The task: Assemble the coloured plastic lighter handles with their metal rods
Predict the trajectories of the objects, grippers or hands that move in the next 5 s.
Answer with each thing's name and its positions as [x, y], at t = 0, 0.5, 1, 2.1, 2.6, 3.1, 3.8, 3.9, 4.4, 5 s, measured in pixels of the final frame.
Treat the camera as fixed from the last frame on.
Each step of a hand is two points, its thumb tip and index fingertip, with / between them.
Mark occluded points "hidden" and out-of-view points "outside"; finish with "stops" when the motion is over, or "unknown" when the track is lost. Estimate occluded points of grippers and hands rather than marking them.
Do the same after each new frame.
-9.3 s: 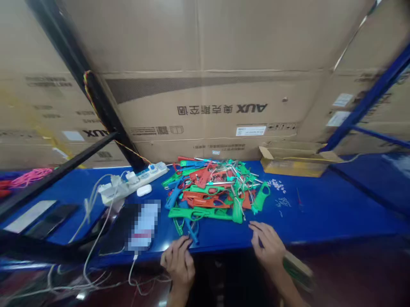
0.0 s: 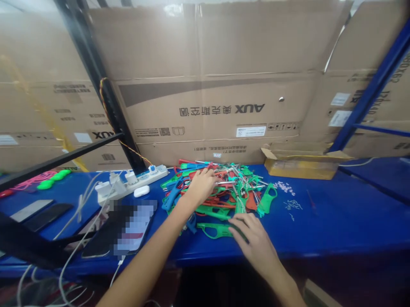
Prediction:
metal lighter rod with wires: hidden [206, 167] [184, 156] [269, 211] [247, 185] [218, 162] [221, 176] stops
left hand: [217, 185]/[219, 184] [213, 171]/[212, 172] [193, 159]/[193, 159] unknown
right hand: [232, 229]/[228, 222] [226, 237]/[224, 229] [241, 211]/[240, 198] [290, 223]/[290, 224] [268, 194]/[266, 195] [233, 162]/[231, 161] [234, 175]/[232, 172] stops

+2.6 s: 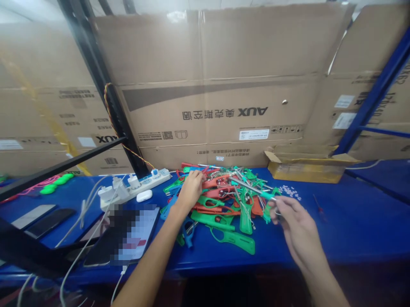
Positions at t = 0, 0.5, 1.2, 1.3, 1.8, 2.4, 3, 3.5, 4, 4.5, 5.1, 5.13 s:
metal lighter rod with wires: [252, 188] [221, 165] [225, 179] [224, 179] [222, 179] [222, 179] [221, 178] [220, 177] [215, 189] [195, 243] stops
green plastic lighter handle shell: [235, 239] [235, 239] [235, 239] [235, 239] [235, 239] [235, 239] [235, 239] [235, 239] [235, 239] [236, 248] [235, 243] [235, 243]
left hand: [203, 179]/[208, 181] [220, 168]/[220, 156] [228, 182]/[232, 176] [226, 182]/[230, 180] [227, 179]/[229, 176] [226, 180]/[228, 183] [224, 180]/[231, 172] [219, 175]/[227, 168] [219, 192]/[225, 187] [202, 247]/[209, 237] [206, 244]/[216, 236] [205, 243]/[215, 234]
right hand: [275, 199]/[272, 199] [237, 165]/[235, 164] [238, 178]/[236, 175] [238, 178]/[236, 175] [239, 177]/[235, 176] [238, 178]/[235, 177] [237, 180]/[235, 166] [237, 178]/[234, 169] [238, 194]/[232, 189] [255, 254]/[243, 248] [232, 246]/[228, 240] [232, 246]/[228, 240]

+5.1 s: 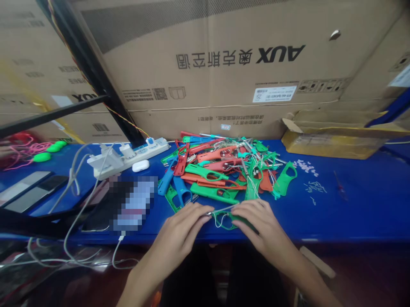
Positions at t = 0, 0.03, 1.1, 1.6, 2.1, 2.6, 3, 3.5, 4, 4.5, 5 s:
left hand: [206, 221]/[217, 213] [205, 220]/[216, 211] [225, 221]/[221, 213] [222, 214]/[218, 217] [224, 219]/[228, 208] [220, 219]/[229, 205] [219, 219]/[230, 206] [220, 218]/[229, 208] [222, 217]/[225, 211] [222, 219]/[226, 211] [212, 221]/[217, 216]
right hand: [234, 222]/[230, 216] [235, 222]/[231, 216] [237, 219]/[233, 217] [237, 219]/[233, 219] [238, 218]/[234, 217] [237, 219]/[233, 219] [238, 218]/[234, 216] [238, 218]/[234, 216] [238, 217]/[235, 216] [238, 216]/[235, 215] [244, 224]/[239, 220]

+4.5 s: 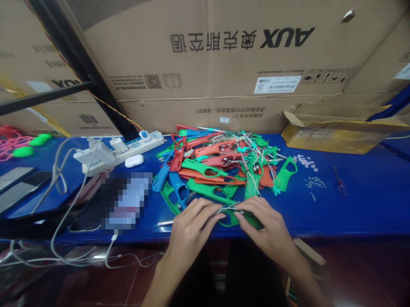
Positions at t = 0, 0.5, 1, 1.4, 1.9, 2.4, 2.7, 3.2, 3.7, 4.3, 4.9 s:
left hand: [221, 217]/[225, 209] [211, 219]/[215, 214] [208, 215]/[210, 208] [210, 218]/[212, 214] [205, 215]/[210, 215] [205, 216]/[216, 210] [203, 217]/[215, 213] [200, 215]/[211, 215] [203, 215]/[214, 214] [203, 217]/[212, 214] [216, 215]/[218, 214]
right hand: [238, 214]/[234, 213] [243, 221]/[238, 218] [240, 216]/[232, 215] [239, 217]/[232, 217] [237, 217]/[233, 217] [238, 217]/[233, 216] [237, 217]/[232, 216] [237, 217]/[234, 217] [238, 217]/[235, 217] [245, 228]/[236, 217] [244, 221]/[233, 218]

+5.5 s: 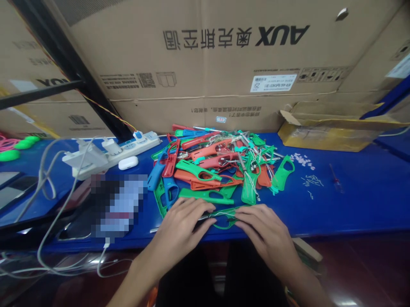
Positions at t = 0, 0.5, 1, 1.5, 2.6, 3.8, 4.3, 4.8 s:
metal lighter rod with wires: [183, 223] [184, 222] [184, 221] [182, 224] [181, 220] [193, 226] [187, 220] [188, 224]
left hand: [214, 219]/[215, 212] [209, 219]/[216, 218] [208, 212]/[212, 210] [209, 213]/[211, 206] [209, 215]/[211, 211] [207, 227]/[211, 194] [209, 222]/[218, 207] [198, 230]/[221, 219]
right hand: [240, 221]/[234, 220] [241, 222]/[235, 220] [239, 222]/[235, 217] [213, 216]/[215, 218] [222, 210]/[213, 209] [220, 218]/[216, 217] [220, 214]/[219, 217] [243, 224]/[242, 215]

